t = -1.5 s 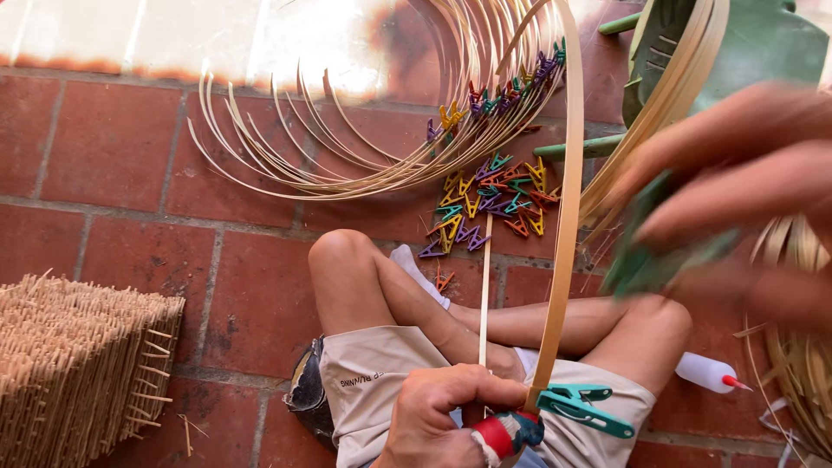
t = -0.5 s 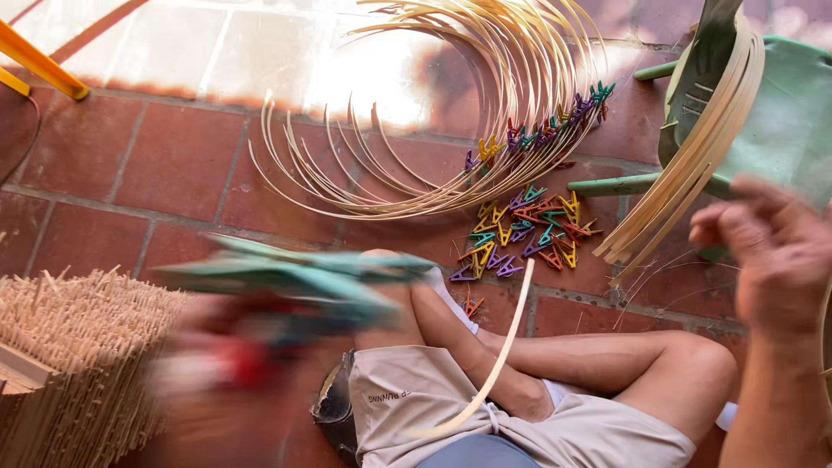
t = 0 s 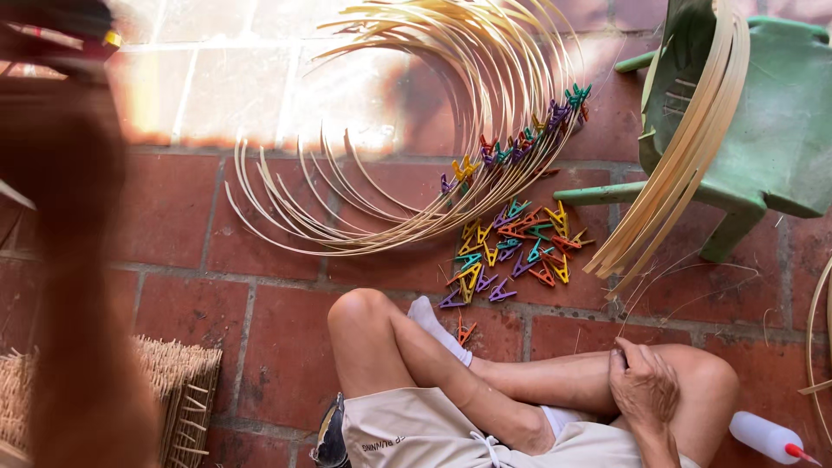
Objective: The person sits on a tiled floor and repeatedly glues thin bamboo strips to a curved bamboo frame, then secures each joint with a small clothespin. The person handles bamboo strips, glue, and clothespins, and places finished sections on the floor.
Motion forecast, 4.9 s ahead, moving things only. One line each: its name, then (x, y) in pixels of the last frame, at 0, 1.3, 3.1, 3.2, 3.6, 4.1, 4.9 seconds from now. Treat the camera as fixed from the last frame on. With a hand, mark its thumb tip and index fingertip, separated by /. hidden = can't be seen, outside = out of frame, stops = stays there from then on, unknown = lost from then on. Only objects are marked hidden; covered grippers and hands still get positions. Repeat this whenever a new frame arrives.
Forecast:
pair of curved bamboo strips: hidden (735, 187) (597, 284) (633, 263) (551, 390) (506, 393) (568, 406)
right hand: (614, 353)/(618, 340) (665, 294)/(668, 291) (581, 397)/(585, 391) (589, 362)/(593, 354) (563, 355)/(550, 326) (523, 338)/(512, 329) (547, 458)/(547, 330)

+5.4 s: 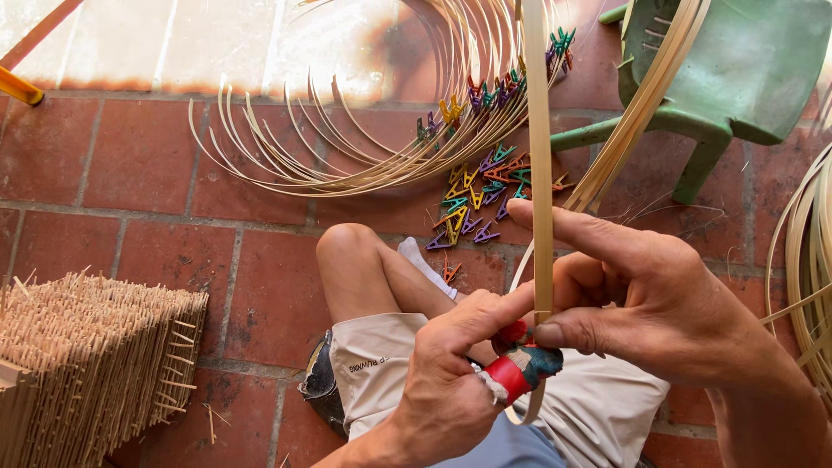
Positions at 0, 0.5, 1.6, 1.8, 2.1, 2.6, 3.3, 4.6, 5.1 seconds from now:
white glue bottle with red nozzle: (736, 359) (736, 359) (736, 359) (736, 359) (736, 359) (736, 359) (788, 407) (785, 324) (751, 367)
pair of curved bamboo strips: (543, 266) (537, 262) (499, 267) (499, 266) (490, 259) (495, 301) (586, 311) (588, 297) (491, 278)
left hand: (547, 369)/(545, 284) (530, 361)/(532, 287) (505, 352)/(503, 295) (505, 349)/(503, 293) (482, 344)/(486, 297) (479, 391)/(486, 332) (567, 413)/(574, 341) (567, 399)/(576, 334) (492, 369)/(493, 312)
right hand: (552, 339)/(523, 209) (534, 328)/(545, 312) (501, 353)/(521, 337) (502, 354)/(521, 333) (518, 370)/(553, 343) (714, 366)/(790, 386) (766, 423)/(804, 370) (750, 362)/(785, 303) (729, 353)/(782, 365)

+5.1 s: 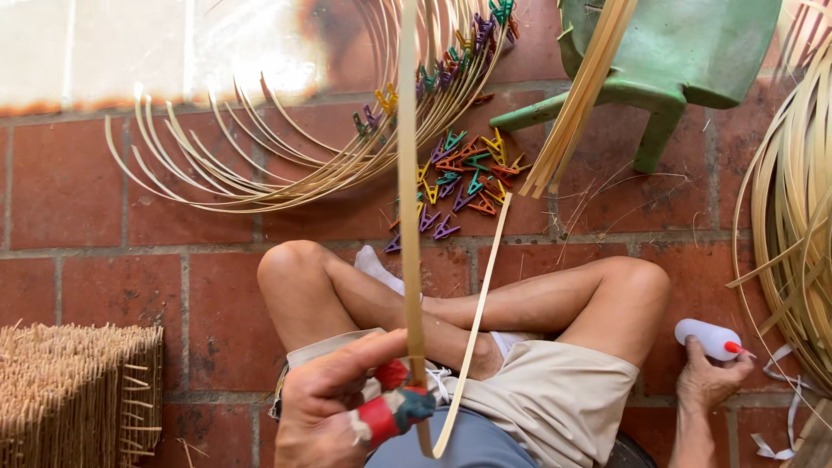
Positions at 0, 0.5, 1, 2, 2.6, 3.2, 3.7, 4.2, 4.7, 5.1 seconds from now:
pair of curved bamboo strips: (413, 306) (434, 295) (447, 295) (405, 302) (470, 298) (474, 211) (349, 286) (335, 248) (362, 261) (362, 261)
orange clothespin: (484, 204) (467, 195) (399, 290) (429, 361) (192, 384) (262, 371) (294, 364) (202, 304) (127, 321) (51, 334)
light purple clothespin: hidden hidden hidden hidden (527, 164) (347, 391) (327, 351) (322, 307) (343, 306) (346, 308)
dark purple clothespin: hidden hidden hidden hidden (434, 200) (434, 200) (434, 200) (443, 219) (371, 313) (383, 319)
left hand: (417, 410)/(418, 343) (422, 405)/(431, 336) (444, 392)/(445, 339) (410, 417)/(414, 358) (454, 397)/(457, 364) (440, 412)/(440, 388) (367, 377)/(362, 344) (374, 342)/(366, 314) (387, 347)/(382, 315) (386, 350)/(381, 316)
right hand: (691, 322)/(742, 327) (478, 214)/(487, 204) (535, 296)/(530, 265) (482, 213)/(486, 205) (519, 174)/(513, 159) (357, 408)/(347, 359) (449, 188)/(452, 180) (463, 201)/(471, 187) (450, 293)/(453, 277) (457, 304)/(464, 293)

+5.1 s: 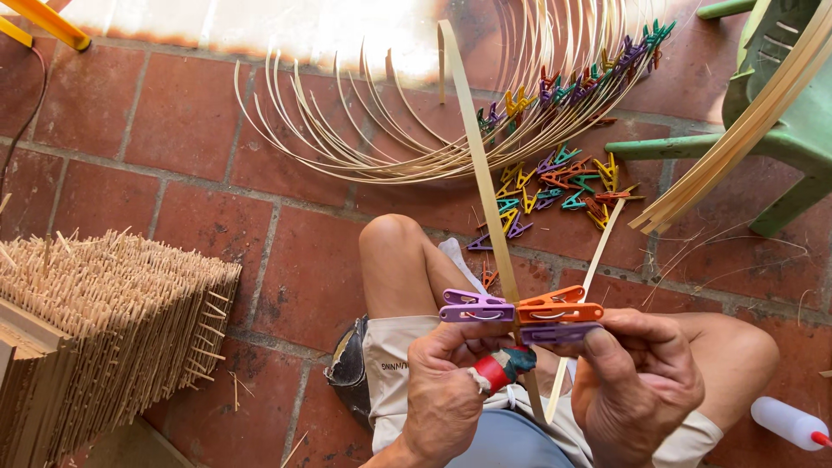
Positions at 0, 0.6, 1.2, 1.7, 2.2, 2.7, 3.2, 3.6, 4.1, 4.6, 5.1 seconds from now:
pair of curved bamboo strips: (503, 266) (504, 270) (465, 238) (287, 174) (39, 3) (418, 143) hidden hidden hidden hidden hidden
pair of curved bamboo strips: hidden hidden hidden hidden hidden hidden hidden hidden (792, 92) (814, 102) (786, 92)
orange clothespin: (558, 307) (558, 310) (524, 274) (373, 188) hidden hidden hidden hidden hidden hidden hidden
light purple clothespin: (477, 308) (478, 313) (445, 287) (222, 238) (421, 130) (457, 110) (477, 122) stops
dark purple clothespin: (559, 334) (555, 337) (527, 304) (402, 258) (464, 164) (483, 135) (492, 121) stops
left hand: (515, 360)/(509, 325) (519, 364)/(512, 327) (491, 344)/(486, 308) (302, 290)/(328, 266) outside (430, 132)/(432, 130) (429, 132)/(430, 132) (489, 274)/(503, 264) (493, 285)/(515, 276) (496, 285)/(515, 278) (504, 288)/(515, 277)
right hand: (603, 335)/(613, 326) (595, 344)/(614, 334) (539, 392)/(548, 374) (582, 381)/(612, 357) (606, 336)/(614, 325) (607, 341)/(613, 329) (641, 321)/(641, 313) (702, 168)/(725, 183) (726, 163)/(729, 165) (753, 169)/(755, 160) (716, 162)/(719, 163)

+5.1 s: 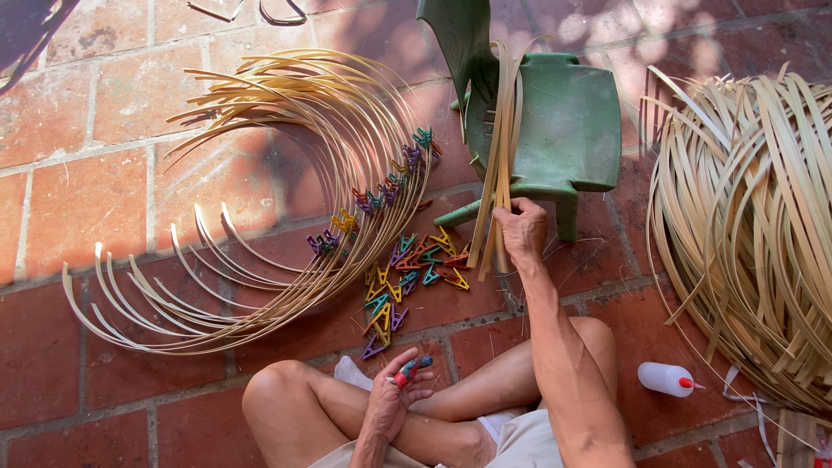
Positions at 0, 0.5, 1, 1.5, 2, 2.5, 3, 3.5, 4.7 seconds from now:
pair of curved bamboo strips: (508, 149) (582, 219) (340, 351) (422, 407) (395, 422) (402, 418) (440, 412) (452, 443) (483, 419)
left hand: (406, 368)/(415, 352) (421, 269)/(445, 263) (3, 58)/(44, 34) outside/(373, 465) outside/(380, 462) outside/(388, 460) outside outside/(457, 465) outside/(491, 459)
right hand: (498, 206)/(501, 205) (543, 310)/(540, 308) (477, 437)/(481, 426) (433, 343)/(419, 343) (390, 315)/(379, 318) (407, 328)/(390, 324) (446, 456)/(425, 374) outside/(423, 413) (609, 441)/(604, 438)

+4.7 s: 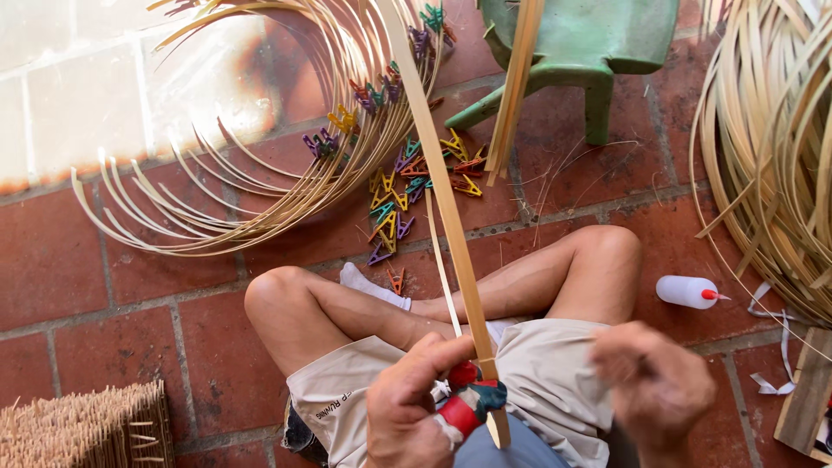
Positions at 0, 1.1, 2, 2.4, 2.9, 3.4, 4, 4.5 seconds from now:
white glue bottle with red nozzle: (686, 291) (694, 334) (722, 352) (701, 302) (682, 287) (663, 281) stops
pair of curved bamboo strips: (473, 312) (498, 307) (530, 296) (525, 297) (424, 288) (394, 289) (417, 280) (440, 300)
yellow clothespin: (468, 186) (468, 186) (468, 186) (468, 186) (468, 186) (468, 186) (484, 227) (481, 341)
left hand: (485, 402)/(477, 350) (502, 398)/(495, 336) (520, 394)/(521, 324) (515, 392)/(514, 327) (441, 369)/(429, 308) (400, 384)/(401, 326) (430, 363)/(424, 314) (450, 387)/(438, 336)
right hand: (610, 340)/(605, 337) (665, 364)/(701, 299) (718, 348)/(751, 300) (695, 332)/(723, 256) (668, 272)/(720, 267) (510, 214)/(508, 207) (476, 220)/(476, 214) (539, 346)/(528, 314)

